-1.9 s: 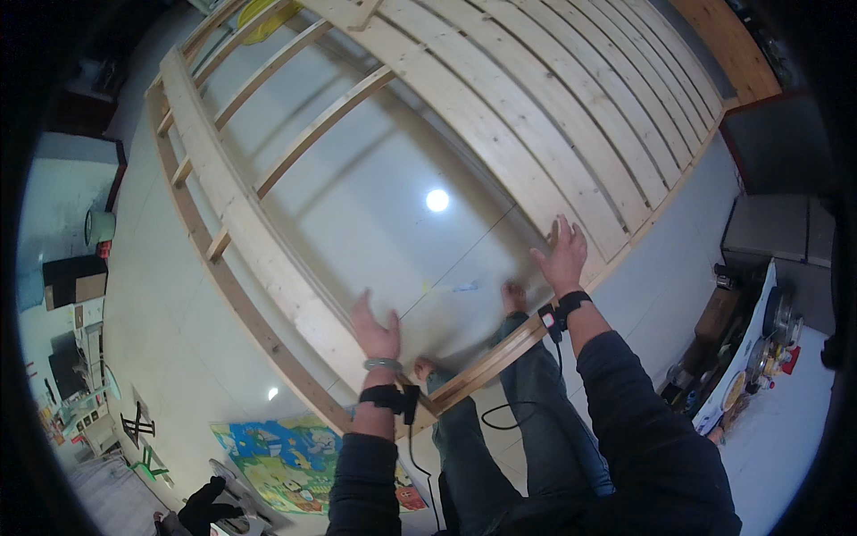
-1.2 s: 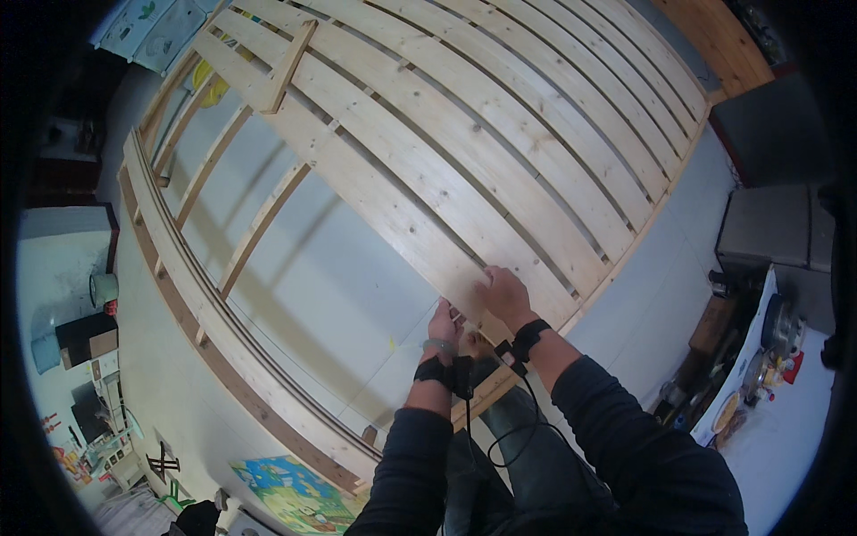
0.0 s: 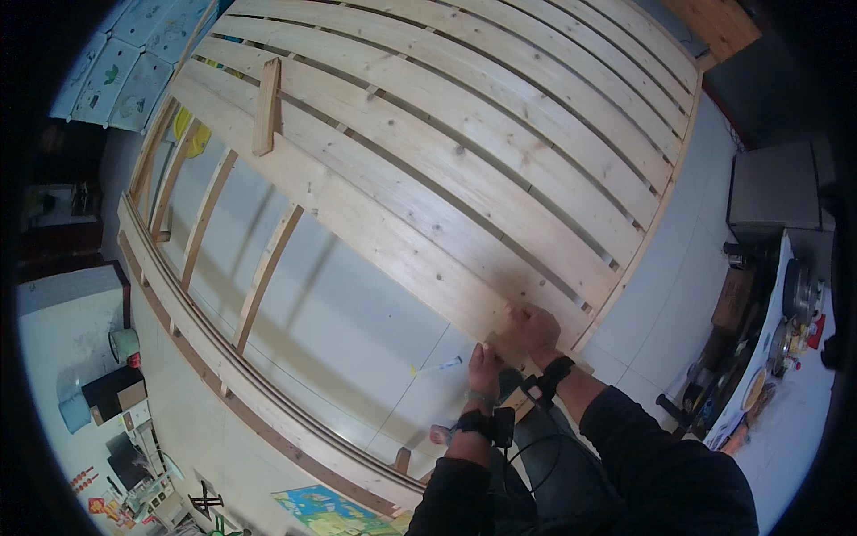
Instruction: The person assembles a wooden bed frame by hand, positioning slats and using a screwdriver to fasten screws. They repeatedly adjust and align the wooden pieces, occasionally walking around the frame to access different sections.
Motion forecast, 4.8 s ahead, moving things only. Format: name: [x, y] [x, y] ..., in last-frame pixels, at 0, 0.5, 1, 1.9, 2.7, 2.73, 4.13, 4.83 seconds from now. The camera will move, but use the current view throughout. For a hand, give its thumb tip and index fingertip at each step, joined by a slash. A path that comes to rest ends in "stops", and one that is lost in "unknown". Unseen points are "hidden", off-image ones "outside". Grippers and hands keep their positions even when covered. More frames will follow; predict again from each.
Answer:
long pine slat: [355, 221] [371, 190] [365, 176] [390, 184] [375, 185] stops
short wooden bar: [266, 106] [266, 106] [266, 106] [266, 106] [266, 106] [266, 106] [435, 297] [454, 285]
left hand: [483, 341]/[495, 339] [483, 294]/[483, 304] [478, 281]/[466, 264] [494, 429]/[493, 423] [305, 250]/[287, 239] [300, 247]/[283, 237] [314, 256]/[289, 237] [520, 423]/[483, 426]
right hand: [509, 307]/[519, 317] [515, 265]/[522, 269] [511, 305]/[519, 251] [520, 304]/[525, 242] [509, 282]/[510, 245] [499, 266]/[499, 234] [505, 355]/[491, 330] [479, 306]/[468, 279]

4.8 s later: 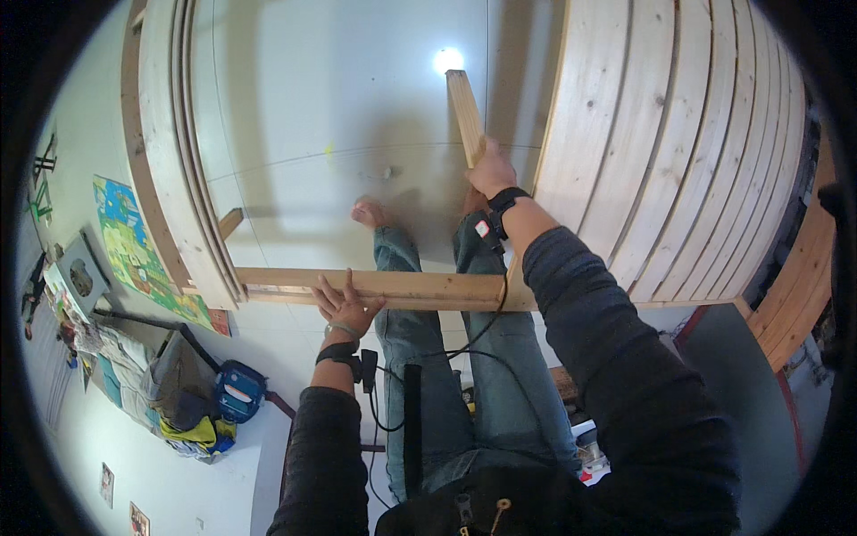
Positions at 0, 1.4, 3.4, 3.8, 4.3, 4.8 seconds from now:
long pine slat: [573, 134] [573, 134] [573, 134] [573, 134] [573, 134] outside
short wooden bar: [470, 127] [630, 312] [524, 422] [547, 437] hidden hidden
left hand: [384, 303]/[347, 270] [402, 301]/[394, 273] [574, 358]/[576, 337] [541, 369]/[534, 349] [503, 279]/[501, 238] [527, 273]/[521, 239]
right hand: [469, 169]/[488, 140] [556, 332]/[585, 315] [485, 423]/[484, 425] [552, 397]/[555, 393] [589, 282]/[605, 259] [598, 217]/[585, 225]

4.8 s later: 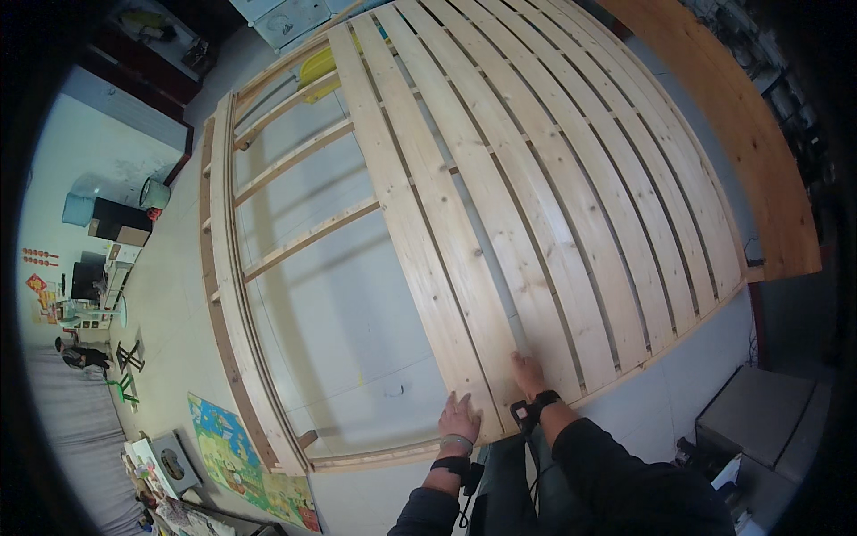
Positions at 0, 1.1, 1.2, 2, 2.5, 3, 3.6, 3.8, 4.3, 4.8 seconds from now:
long pine slat: [406, 228] [415, 238] [409, 231] [417, 256] [414, 248] [414, 248] hidden hidden hidden hidden
long pine slat: [442, 214] [442, 214] [442, 214] [497, 213] [483, 212] [432, 192] [403, 213] [404, 221] [408, 221] [408, 236]
long pine slat: [486, 198] [486, 198] [486, 198] [486, 198] [486, 198] [486, 198] [486, 198] [486, 198] [486, 198] [521, 201]
left hand: [481, 415]/[467, 395] [473, 402]/[477, 411] [473, 402]/[475, 412] [469, 402]/[450, 401] [518, 342]/[514, 339] [451, 314]/[463, 330] [421, 323]/[432, 333] [428, 322]/[426, 328] [433, 329]/[421, 318] [550, 305]/[555, 320]
right hand: [513, 352]/[519, 363] [494, 364]/[499, 373] [492, 366]/[497, 374] [535, 355]/[565, 324] [522, 363]/[548, 332] [497, 380]/[511, 354] [471, 382]/[474, 358] [466, 381]/[474, 354] [474, 402]/[472, 368] [581, 317]/[595, 300]

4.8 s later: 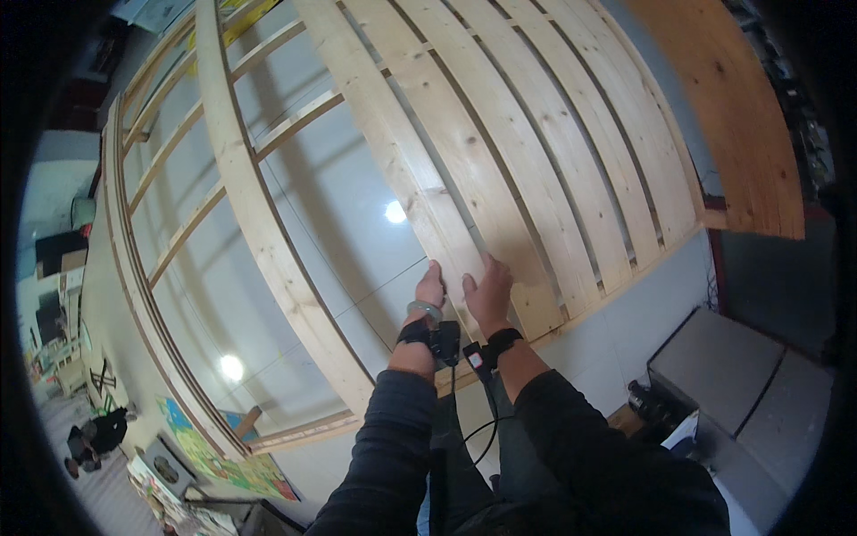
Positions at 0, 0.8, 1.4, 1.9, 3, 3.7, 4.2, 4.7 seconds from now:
long pine slat: [391, 141] [241, 180] [218, 206] [240, 217] [251, 226] [255, 235] [226, 275] [227, 260]
left hand: [434, 261]/[446, 276] [337, 357]/[353, 373] [309, 343]/[326, 353] [326, 333]/[301, 333] [329, 313]/[293, 293] [352, 359]/[352, 360] [315, 399]/[316, 395] [328, 390]/[321, 386]
right hand: [469, 277]/[486, 254] [366, 354]/[380, 357] [334, 338]/[349, 342] [350, 335]/[364, 316] [355, 359]/[370, 326] [315, 286]/[322, 291] [267, 316]/[297, 296] [278, 316]/[306, 298]

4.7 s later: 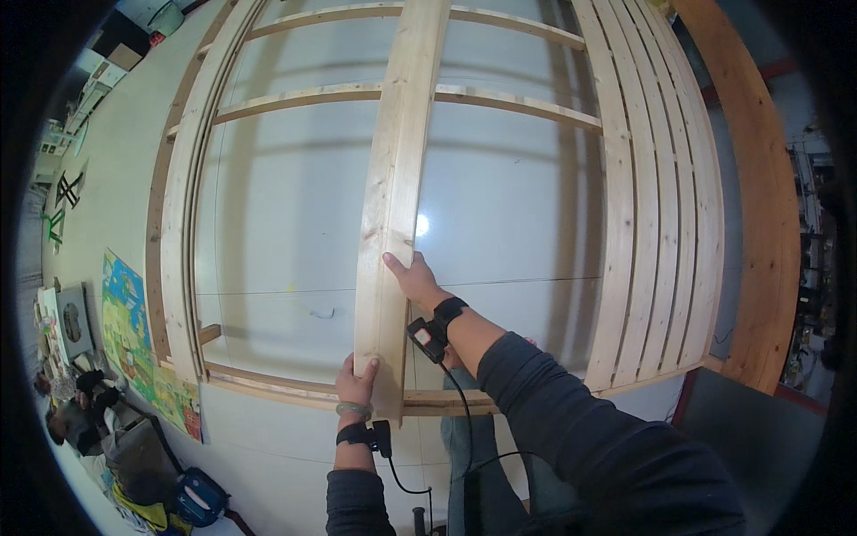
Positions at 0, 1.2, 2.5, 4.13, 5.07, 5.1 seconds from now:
long pine slat: [396, 161] [382, 123] stops
left hand: [376, 362]/[360, 353] [565, 329]/[538, 324] [619, 342]/[611, 338] outside outside outside
right hand: [384, 255]/[407, 255] [621, 348]/[621, 344] [628, 290]/[623, 301] [640, 343]/[641, 337] [695, 303]/[694, 296] [695, 304]/[693, 300]

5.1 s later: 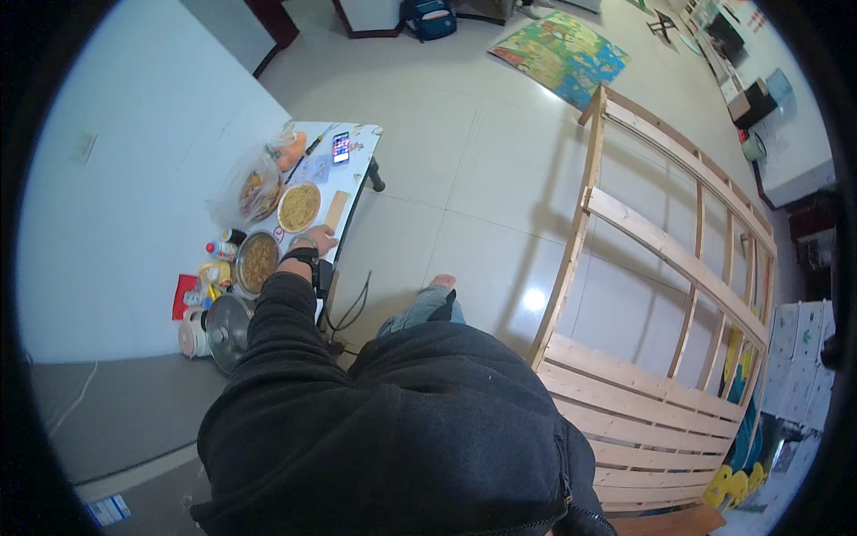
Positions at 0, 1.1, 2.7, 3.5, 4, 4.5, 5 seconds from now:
yellow and black screwdriver: [317, 141] [318, 142] [645, 150] [694, 217] [753, 324] [721, 409] [711, 426]
left hand: [337, 242]/[332, 234] [336, 137]/[331, 132] [645, 163]/[645, 154] [691, 221]/[690, 215] [742, 320]/[742, 325] [703, 368]/[701, 367] [706, 359]/[706, 353]
right hand: [571, 447]/[568, 449] [547, 310]/[556, 327] [460, 424]/[457, 419] [645, 411]/[635, 421] [718, 385]/[712, 388] [708, 408]/[703, 410] [694, 435]/[691, 439]

